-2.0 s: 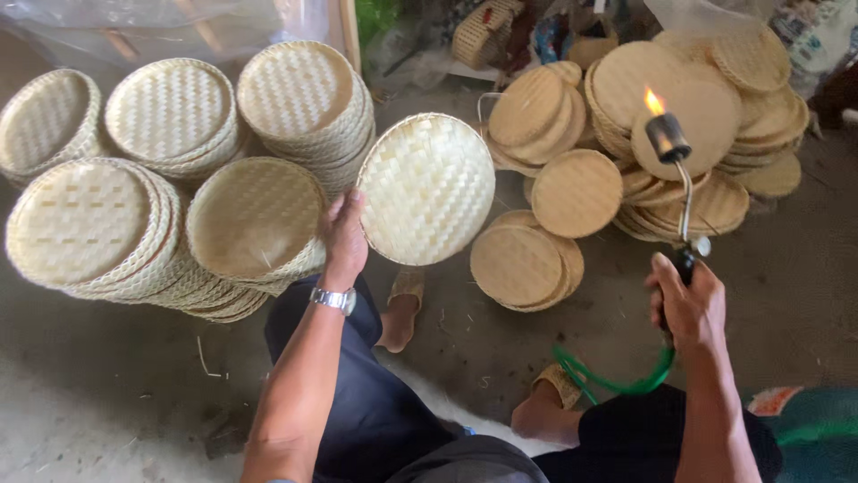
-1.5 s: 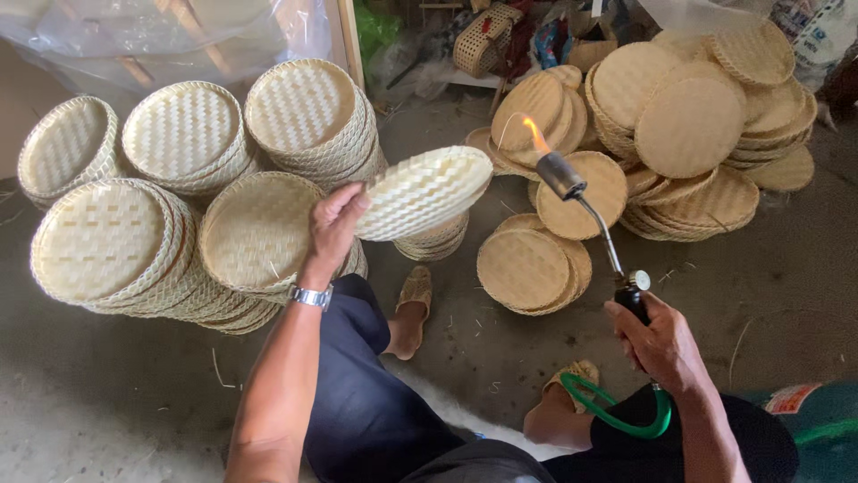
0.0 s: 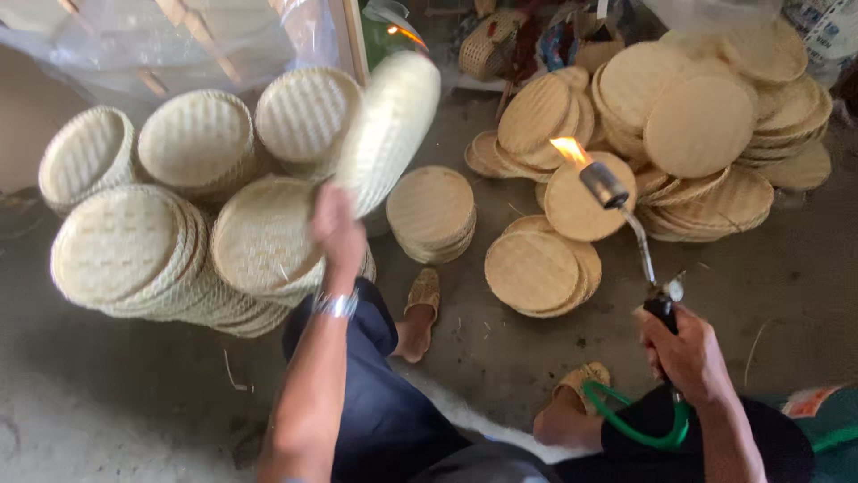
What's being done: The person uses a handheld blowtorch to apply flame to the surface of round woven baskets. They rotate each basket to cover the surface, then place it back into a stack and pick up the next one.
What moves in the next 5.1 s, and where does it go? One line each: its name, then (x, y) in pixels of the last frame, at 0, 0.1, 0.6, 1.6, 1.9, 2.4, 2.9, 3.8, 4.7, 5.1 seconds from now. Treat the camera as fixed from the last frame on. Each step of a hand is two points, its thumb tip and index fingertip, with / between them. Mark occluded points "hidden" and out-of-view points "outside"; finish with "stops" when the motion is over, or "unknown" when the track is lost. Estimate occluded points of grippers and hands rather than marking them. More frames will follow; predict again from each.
gas blowtorch with green hose: (652, 282) (652, 278) (668, 271) (560, 293) (567, 293) (639, 270) (677, 261) (685, 231) (671, 247) (662, 243)
round woven bamboo basket: (389, 131) (425, 166) (455, 157) (458, 169) (447, 170) (457, 199) (476, 251) (500, 253) (429, 181) (421, 186)
left hand: (353, 190)/(358, 184) (376, 182)/(377, 174) (381, 180)/(390, 178) (412, 192)/(420, 184) (394, 194)/(402, 185) (383, 207)/(392, 201) (393, 217)/(404, 212) (463, 341)/(475, 327) (440, 227)/(437, 216) (437, 230)/(443, 227)
right hand: (641, 316)/(646, 337) (646, 314)/(652, 336) (653, 304)/(656, 324) (571, 315)/(582, 344) (579, 313)/(586, 346) (631, 299)/(630, 319) (651, 296)/(653, 286) (647, 259)/(657, 255) (655, 276)/(653, 287) (650, 270)/(650, 272)

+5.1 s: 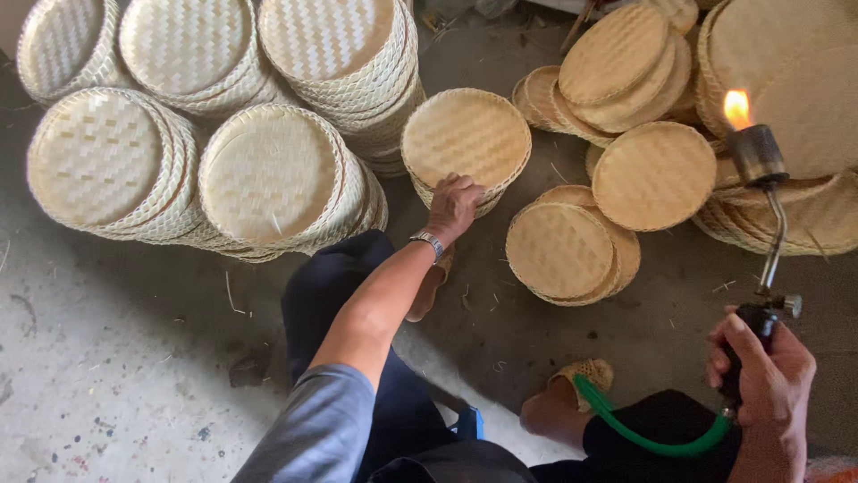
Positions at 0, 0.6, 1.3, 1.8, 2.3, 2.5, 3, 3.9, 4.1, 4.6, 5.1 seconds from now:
gas blowtorch with green hose: (764, 290) (755, 289) (740, 283) (733, 283) (697, 301) (644, 326) (630, 327) (686, 301) (680, 304) (685, 278) (656, 298)
round woven bamboo basket: (559, 250) (559, 250) (559, 250) (557, 252) (551, 199) (548, 152) (535, 126) (547, 159) (545, 170) (553, 190) (562, 186)
left hand: (475, 197)/(482, 194) (464, 205)/(473, 197) (492, 213)/(493, 209) (523, 272)/(512, 267) (508, 227)/(503, 224) (499, 189)/(494, 186) (475, 167)/(467, 153) (481, 185)/(474, 172) (483, 188)/(476, 172) (494, 196)/(488, 179) (499, 197)/(493, 181)
right hand: (734, 321)/(731, 319) (723, 323)/(726, 312) (711, 321)/(714, 311) (705, 315)/(705, 306) (692, 330)/(678, 345) (651, 353)/(643, 377) (632, 358)/(633, 386) (677, 327)/(675, 361) (680, 328)/(675, 360) (678, 307)/(670, 334) (649, 326)/(645, 354)

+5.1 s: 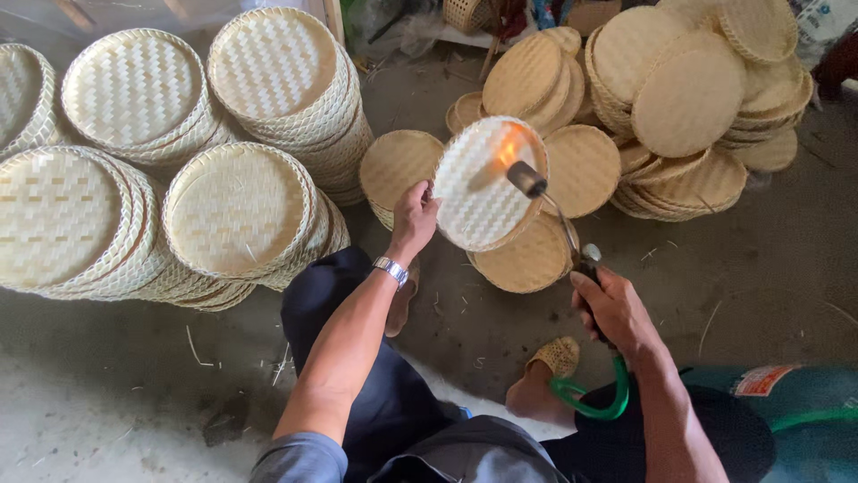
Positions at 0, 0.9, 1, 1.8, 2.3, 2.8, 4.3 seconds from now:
gas blowtorch with green hose: (578, 255) (595, 225) (567, 220) (646, 234) (621, 257) (580, 278) (616, 273)
round woven bamboo basket: (489, 184) (486, 182) (488, 188) (544, 213) (528, 306) (476, 218) (468, 190)
left hand: (438, 201)/(431, 189) (431, 199)/(425, 194) (434, 202)/(428, 196) (486, 260)/(473, 233) (499, 244)/(508, 227) (444, 215)/(442, 205) (405, 201)/(408, 184)
right hand: (578, 279)/(580, 303) (590, 258)/(592, 282) (574, 253)/(575, 273) (603, 264)/(613, 267) (600, 297)/(609, 292) (592, 309)/(598, 329) (611, 297)/(620, 327)

